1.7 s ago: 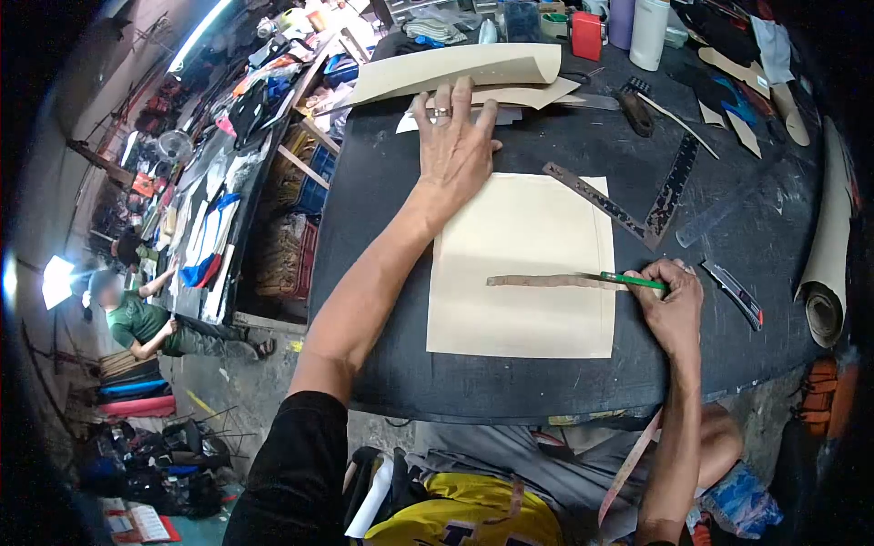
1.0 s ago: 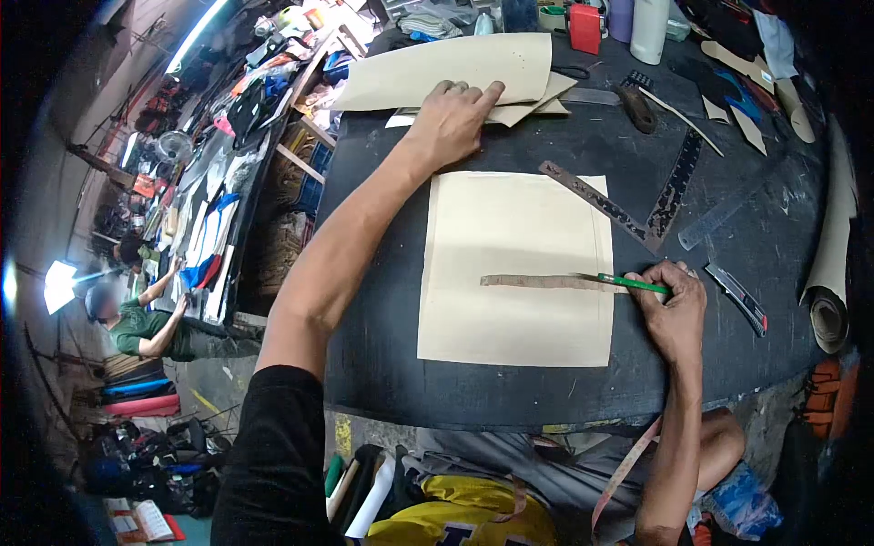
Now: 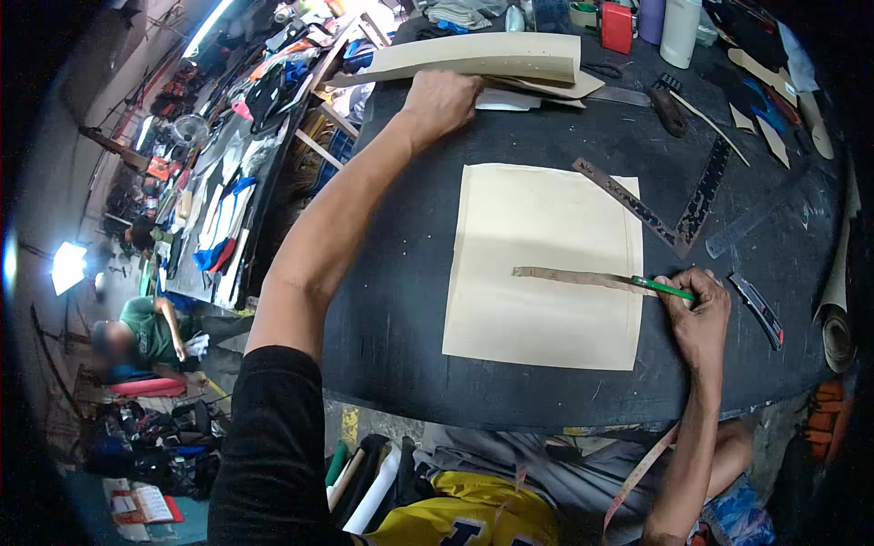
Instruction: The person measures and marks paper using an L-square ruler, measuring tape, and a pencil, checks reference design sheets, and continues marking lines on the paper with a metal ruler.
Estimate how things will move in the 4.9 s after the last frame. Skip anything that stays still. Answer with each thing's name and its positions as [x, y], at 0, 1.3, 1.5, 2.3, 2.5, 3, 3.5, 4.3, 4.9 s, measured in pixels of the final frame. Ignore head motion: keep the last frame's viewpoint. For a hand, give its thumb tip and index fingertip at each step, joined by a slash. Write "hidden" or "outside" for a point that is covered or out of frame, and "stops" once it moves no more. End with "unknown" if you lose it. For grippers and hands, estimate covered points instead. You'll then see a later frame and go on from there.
green pencil: [665, 288] [617, 328] [621, 342] [653, 361] [655, 360] [652, 361] [656, 359] [648, 360] [639, 360]
measuring tape: [625, 284] [586, 297] [585, 309] [603, 324] [603, 323] [603, 325] [595, 322] [604, 321] [611, 328]
square beige pattern paper: [546, 266] [544, 271] [545, 276] [561, 305] [560, 303] [556, 310] stops
stapled white bag design sheets: [494, 100] [428, 149] [399, 186] [384, 207] [387, 218] [364, 283] [394, 269] [405, 235] [396, 206]
left hand: [472, 103]/[469, 91] [442, 180]/[450, 170] [401, 247]/[410, 233] [406, 279]/[408, 252] [410, 284]/[401, 275] [345, 160]/[349, 156] [387, 76]/[380, 57] [416, 189]/[401, 149] [424, 171]/[407, 135]
right hand: [662, 280]/[677, 294] [617, 304]/[630, 307] [617, 317]/[632, 320] [640, 333]/[645, 336] [640, 332]/[645, 336] [640, 331]/[644, 334] [640, 328]/[643, 333] [639, 333]/[646, 337] [639, 337]/[647, 337]

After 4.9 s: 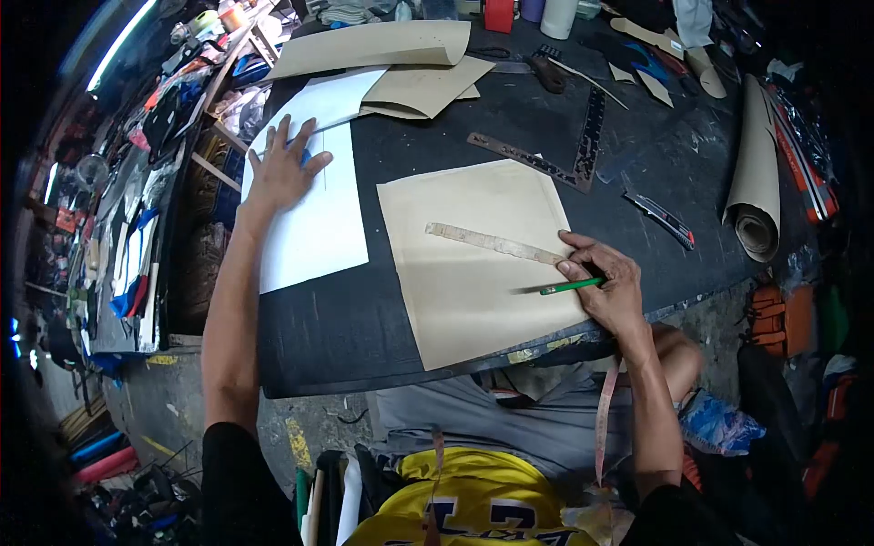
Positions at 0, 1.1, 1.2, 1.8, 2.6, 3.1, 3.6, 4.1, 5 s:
green pencil: [572, 285] [549, 68] [547, 71] [584, 42] [285, 180] [550, 161] [554, 246] [549, 248] [546, 247]
measuring tape: [539, 255] [529, 249] [529, 249] [529, 249] [529, 249] [529, 249] [532, 242] [514, 235] [514, 245]
stapled white bag design sheets: [306, 198] [303, 205] [303, 205] [303, 205] [303, 205] [303, 205] [303, 205] [312, 205] [291, 213]
dark flat metal weight with hole: [548, 72] [548, 72] [551, 64] [575, 81] [296, 229] [301, 230] [301, 230] [301, 230] hidden
left hand: [332, 157]/[312, 127] [376, 201]/[370, 170] [377, 201]/[370, 171] [419, 227]/[411, 184] [441, 277]/[442, 235] [442, 273]/[444, 222] [283, 106]/[261, 95] [264, 94]/[260, 104] [209, 203]/[213, 186]
right hand: [566, 264]/[573, 264] [544, 78]/[576, 69] [542, 77]/[571, 66] [567, 54]/[564, 76] [283, 196]/[310, 221] [516, 179]/[530, 177] [561, 248]/[559, 232] [560, 253]/[553, 233] [555, 255]/[553, 237]

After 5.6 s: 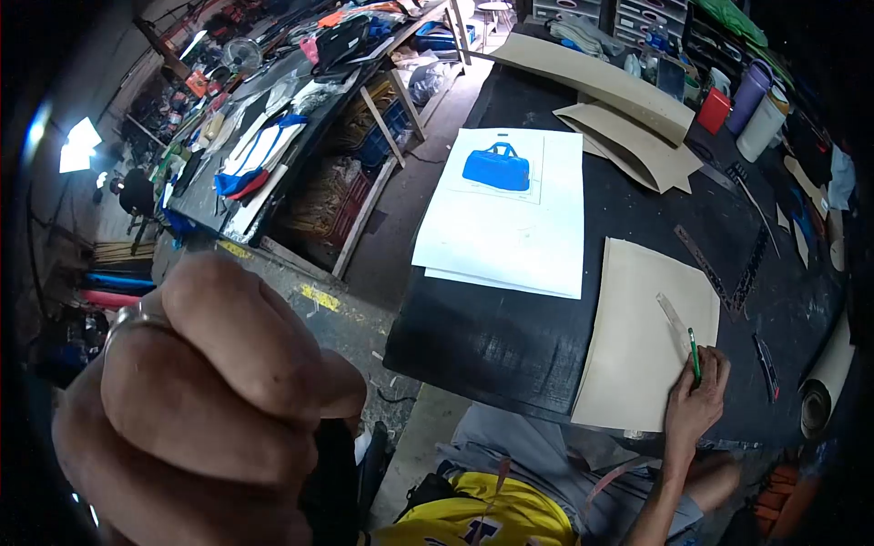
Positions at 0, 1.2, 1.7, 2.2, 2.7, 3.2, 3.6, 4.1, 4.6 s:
green pencil: [695, 356] [693, 356] [693, 355] [733, 324] [757, 295] [750, 314] [772, 346] [788, 322] [786, 325]
measuring tape: [686, 348] [681, 342] [683, 339] [723, 310] [749, 285] [743, 297] [764, 330] [774, 314] [775, 314]
left hand: outside outside/[148, 493] [560, 445]/[560, 321] [654, 376]/[672, 328] stops
right hand: [697, 365]/[700, 353] [694, 366]/[701, 353] [696, 365]/[703, 352] [734, 326]/[734, 319] [755, 303]/[766, 293] [754, 329]/[761, 315] [768, 350]/[775, 337] [779, 330]/[786, 326] [776, 325]/[785, 320]

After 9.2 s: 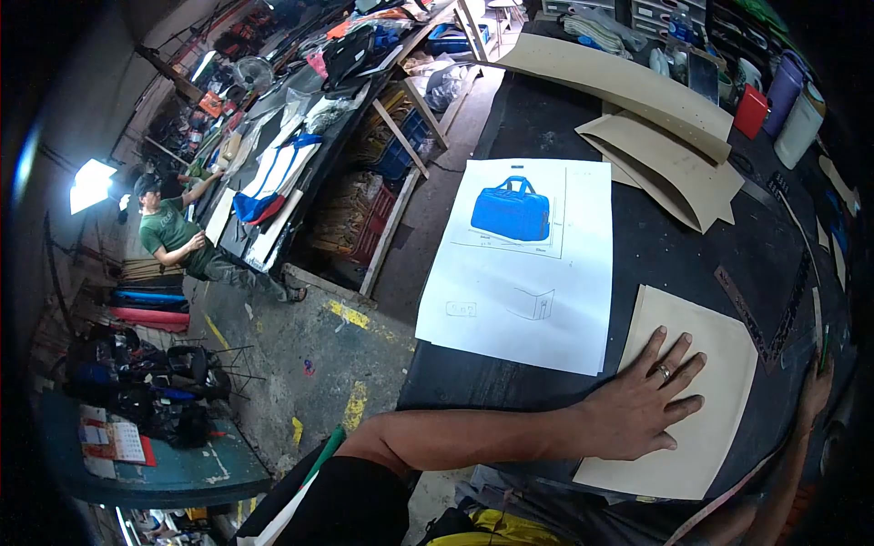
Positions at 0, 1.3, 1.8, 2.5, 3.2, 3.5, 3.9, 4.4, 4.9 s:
green pencil: [825, 349] [819, 343] [757, 393] [785, 346] [782, 343] [783, 343] [791, 350] [777, 407] [761, 443]
measuring tape: [819, 341] [784, 427] [748, 470] [774, 365] [775, 356] [775, 359] [765, 421] [750, 437] [731, 466]
left hand: [676, 450]/[701, 398] [669, 445]/[697, 401] [682, 423]/[706, 381] [706, 411]/[721, 365] [709, 410]/[722, 364] [709, 408]/[721, 358] [706, 386]/[718, 333] stops
right hand: [818, 355]/[830, 352] [819, 356]/[824, 347] [767, 388]/[769, 374] [785, 353]/[790, 332] [784, 357]/[790, 333] [785, 357]/[790, 334] [790, 363]/[797, 343] [769, 401]/[769, 390] [747, 440]/[738, 445]

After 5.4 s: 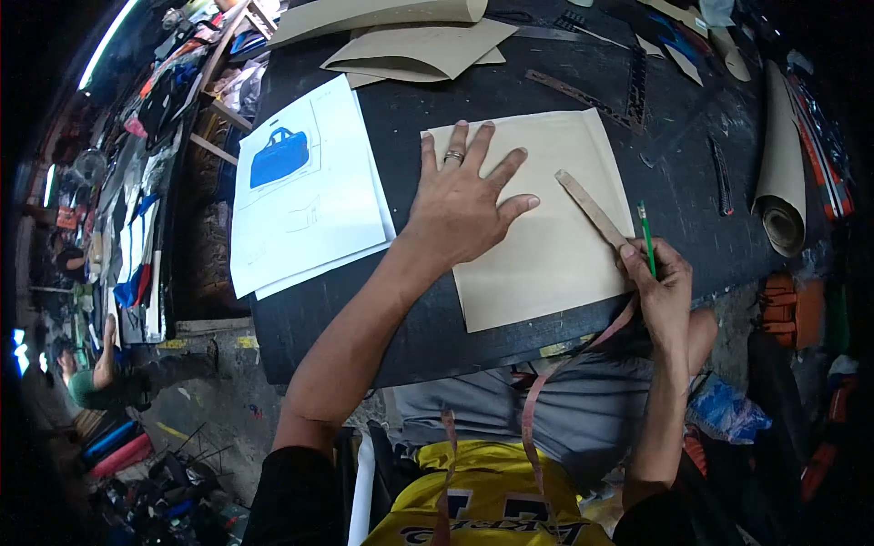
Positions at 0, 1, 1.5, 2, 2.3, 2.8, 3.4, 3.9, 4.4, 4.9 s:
green pencil: [647, 240] [698, 240] [704, 265] [677, 223] [681, 142] [593, 157] [591, 167] [618, 176] [619, 173] [631, 176]
measuring tape: [634, 280] [657, 296] [670, 309] [663, 298] [662, 258] [620, 250] [622, 239] [643, 245] [643, 227] [652, 233]
square beige pattern paper: [531, 217] [542, 215] [548, 214] [530, 235] [524, 241] stops
right hand: [625, 245]/[621, 251] [670, 235]/[658, 244] [681, 263]/[670, 269] [659, 241]/[648, 246] [640, 176]/[625, 184] [593, 175]/[592, 188] [592, 182]/[600, 206] [621, 191]/[629, 208] [621, 191]/[630, 208] [630, 191]/[638, 201]

